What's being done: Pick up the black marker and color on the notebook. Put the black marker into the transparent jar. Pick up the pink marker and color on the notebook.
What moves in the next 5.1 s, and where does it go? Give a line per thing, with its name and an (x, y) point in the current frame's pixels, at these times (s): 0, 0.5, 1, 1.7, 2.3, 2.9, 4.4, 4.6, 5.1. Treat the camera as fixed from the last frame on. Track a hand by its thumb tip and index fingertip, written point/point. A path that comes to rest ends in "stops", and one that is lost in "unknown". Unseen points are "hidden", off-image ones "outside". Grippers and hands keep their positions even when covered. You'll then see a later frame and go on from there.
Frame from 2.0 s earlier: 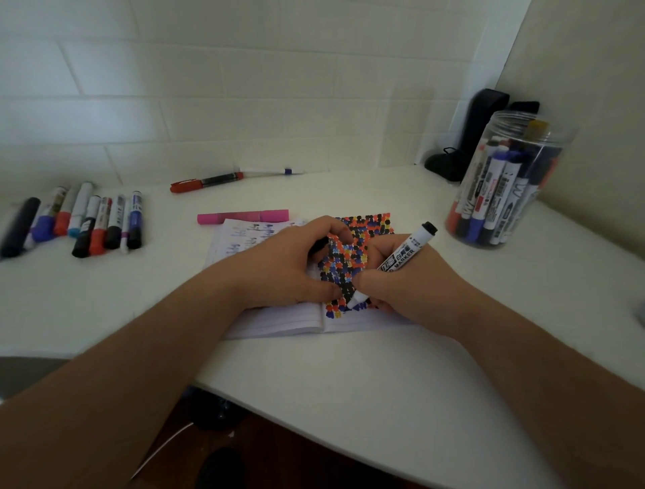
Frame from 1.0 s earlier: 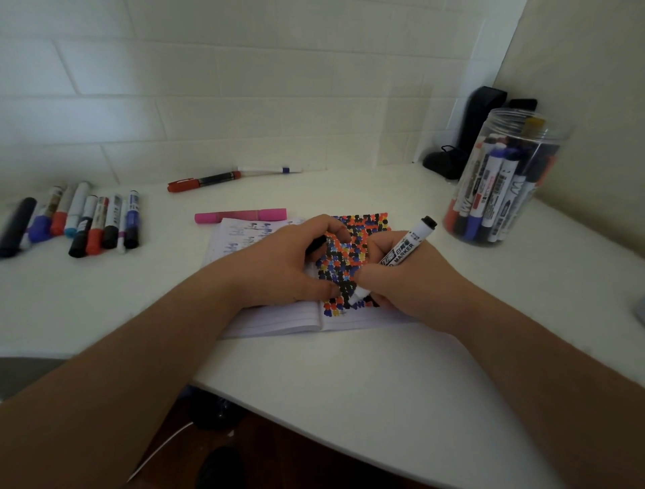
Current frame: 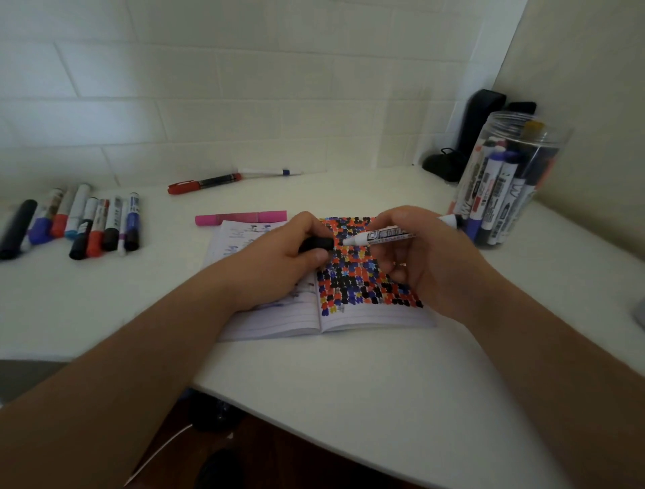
black-capped whiteboard marker: (398, 233) (386, 236) (360, 240) (395, 229) (570, 65) (536, 88) hidden hidden hidden
left hand: (325, 248)/(333, 238) (324, 242)/(340, 243) (317, 240)/(327, 249) (332, 234)/(343, 219) (340, 260)/(352, 253) (344, 259)/(352, 251) (323, 245)/(345, 250) (303, 238)/(328, 239) (255, 216)/(247, 210)
right hand: (384, 217)/(371, 231) (392, 231)/(385, 232) (373, 233)/(367, 240) (392, 242)/(379, 182) (564, 66)/outside (531, 90)/(535, 39) (604, 47)/(569, 52) (387, 192)/(375, 186) (362, 218)/(349, 224)

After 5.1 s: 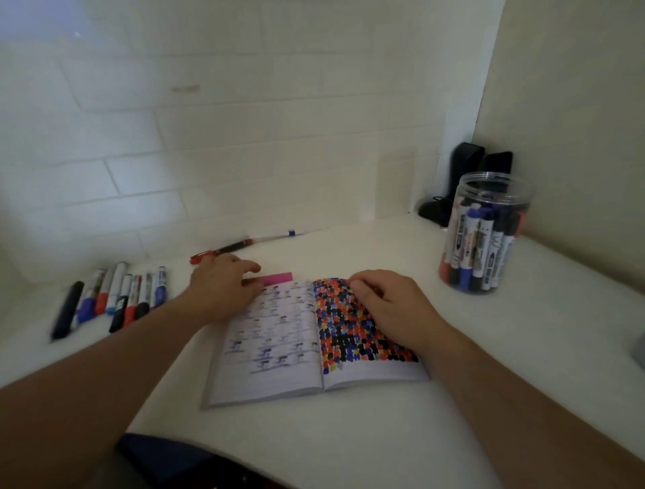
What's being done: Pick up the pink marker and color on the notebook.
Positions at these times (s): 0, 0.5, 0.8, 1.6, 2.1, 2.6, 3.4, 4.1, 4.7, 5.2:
pink marker: (257, 280) (359, 262) (376, 283) (370, 293) (390, 282) (390, 319) (388, 325) (387, 326) (389, 326) (403, 299)
left hand: (264, 280)/(257, 273) (347, 269)/(357, 261) (349, 298)/(357, 290) (350, 306)/(347, 304) (345, 309)/(341, 289) (348, 350)/(352, 331) (348, 349)/(357, 327) (348, 350)/(356, 328) (348, 349)/(355, 333) (327, 303)/(335, 284)
right hand: (355, 278)/(345, 283) (348, 279)/(349, 242) (365, 268)/(349, 268) (349, 284)/(335, 274) (370, 269)/(350, 273) (356, 339)/(368, 339) (359, 339)/(385, 341) (356, 338)/(380, 342) (360, 341)/(383, 342) (375, 295)/(383, 295)

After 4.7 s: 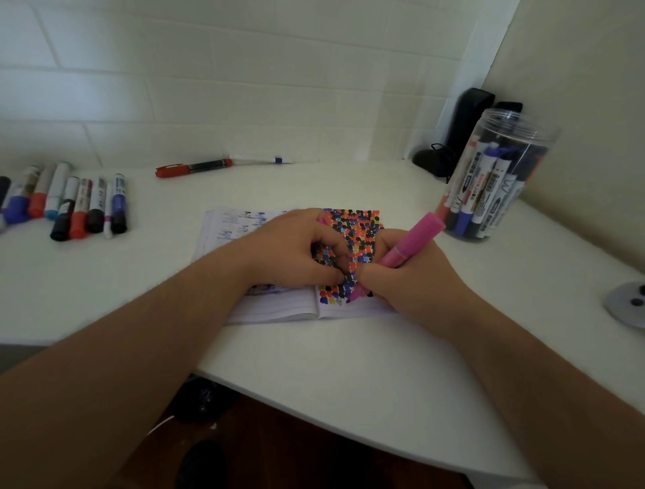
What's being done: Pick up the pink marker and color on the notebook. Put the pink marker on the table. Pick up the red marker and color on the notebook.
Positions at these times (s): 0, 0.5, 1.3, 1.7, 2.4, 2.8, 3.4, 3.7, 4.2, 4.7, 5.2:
pink marker: (401, 253) (427, 222) (374, 225) (367, 226) (158, 191) (130, 183) (131, 195) (132, 201) stops
red marker with dark barrel: (195, 167) (195, 167) (195, 167) (195, 167) (195, 167) (195, 167) (201, 173) (296, 168) (425, 230) (394, 260) (390, 262)
left hand: (348, 277)/(353, 264) (324, 231)/(336, 210) (335, 230)/(340, 222) (327, 229)/(334, 221) (146, 198)/(156, 184) (145, 204)/(126, 217) (191, 170)/(176, 171) (288, 181)/(291, 181) (346, 239)/(348, 225) (351, 281)/(357, 223) (351, 281)/(357, 225)
right hand: (359, 271)/(385, 273) (387, 220)/(396, 222) (390, 222)/(383, 221) (381, 222)/(373, 221) (331, 281)/(320, 239) (329, 287)/(330, 258) (355, 241)/(345, 232) (354, 235)/(349, 222) (412, 202)/(383, 217) (359, 277)/(372, 282) (358, 278)/(369, 284)

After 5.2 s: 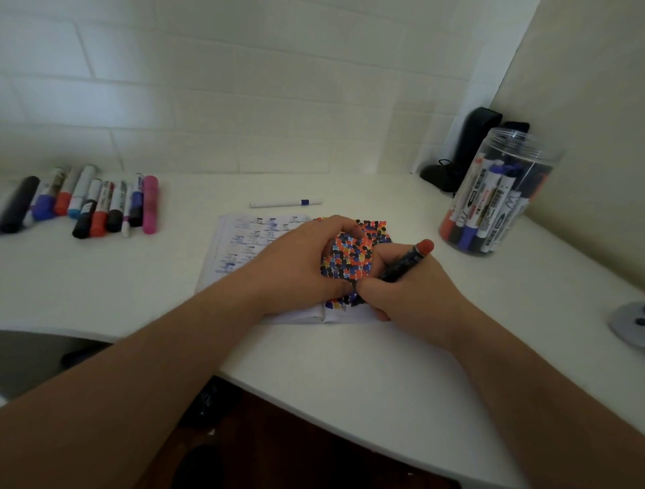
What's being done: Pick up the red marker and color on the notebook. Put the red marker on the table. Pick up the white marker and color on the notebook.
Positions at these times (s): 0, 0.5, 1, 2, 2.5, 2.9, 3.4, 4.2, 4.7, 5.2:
red marker with dark barrel: (394, 270) (396, 270) (399, 267) (382, 244) (371, 249) (297, 187) (247, 196) (183, 208) stops
thin white marker with blue band: (286, 204) (286, 204) (286, 204) (286, 204) (286, 204) (286, 204) (286, 204) (339, 183) (370, 217) (361, 246)
left hand: (355, 288)/(363, 234) (355, 289)/(363, 234) (358, 287)/(364, 229) (335, 249)/(344, 237) (337, 246)/(352, 246) (282, 194)/(282, 192) (189, 200)/(175, 210) (323, 182)/(325, 180) (331, 202)/(341, 197) (354, 240)/(356, 251)
right hand: (363, 285)/(373, 291) (363, 284)/(375, 290) (364, 280)/(378, 286) (405, 229)/(374, 241) (390, 232)/(362, 236) (371, 249)/(366, 220) (346, 282)/(347, 247) (371, 242)/(354, 235) (389, 238)/(373, 226) (369, 258)/(359, 244)

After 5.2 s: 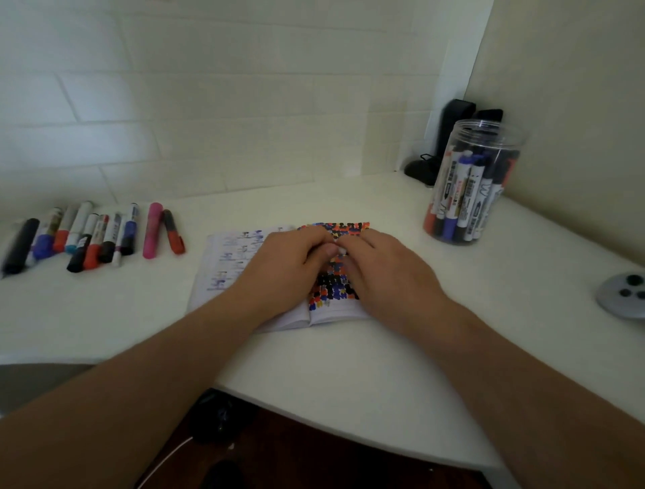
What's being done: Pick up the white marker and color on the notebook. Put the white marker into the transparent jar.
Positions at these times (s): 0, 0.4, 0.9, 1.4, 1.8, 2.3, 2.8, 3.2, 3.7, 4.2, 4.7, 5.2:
thin white marker with blue band: (338, 249) (334, 255) (406, 232) (380, 267) (378, 266) (374, 269) (375, 267) (375, 270) (375, 269) (398, 234) (376, 242) (384, 230)
left hand: (333, 244)/(337, 254) (331, 251)/(333, 263) (348, 273)/(335, 273) (338, 271)/(333, 270) (347, 272)/(335, 268) (346, 273)/(334, 272) (346, 273)/(335, 271) (346, 272)/(334, 272) (347, 273)/(333, 272) (331, 244)/(339, 245) stops
right hand: (350, 259)/(340, 247) (337, 257)/(340, 254) (404, 242)/(398, 208) (332, 272)/(355, 286) (349, 284)/(365, 289) (346, 285)/(360, 289) (346, 285)/(363, 289) (346, 287)/(360, 290) (347, 286)/(361, 290) (371, 221)/(379, 233) (379, 238)/(361, 244) (359, 236)/(351, 234)

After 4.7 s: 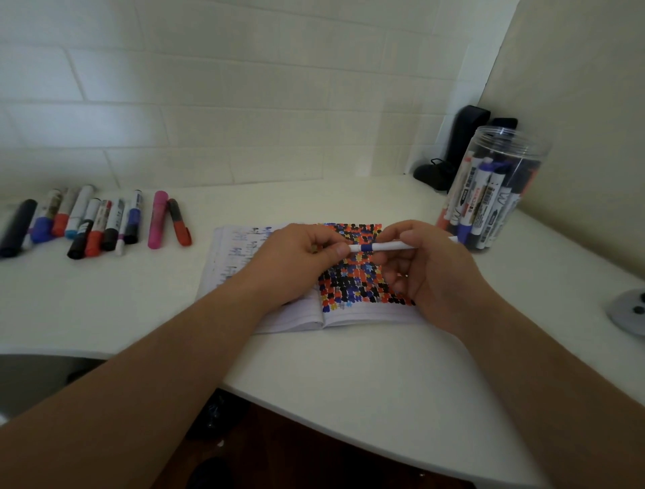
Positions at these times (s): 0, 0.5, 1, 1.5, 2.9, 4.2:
thin white marker with blue band: (395, 245) (404, 234) (438, 175) (538, 132) hidden hidden
left hand: (349, 245)/(355, 248) (347, 243)/(356, 247) (326, 246)/(347, 241) (329, 247)/(348, 250) (327, 253)/(349, 256) (250, 326)/(262, 296)
right hand: (397, 242)/(378, 246) (377, 238)/(369, 236) (461, 191)/(458, 184) (563, 103)/(562, 111) (498, 140)/(511, 123) (400, 320)/(392, 295)

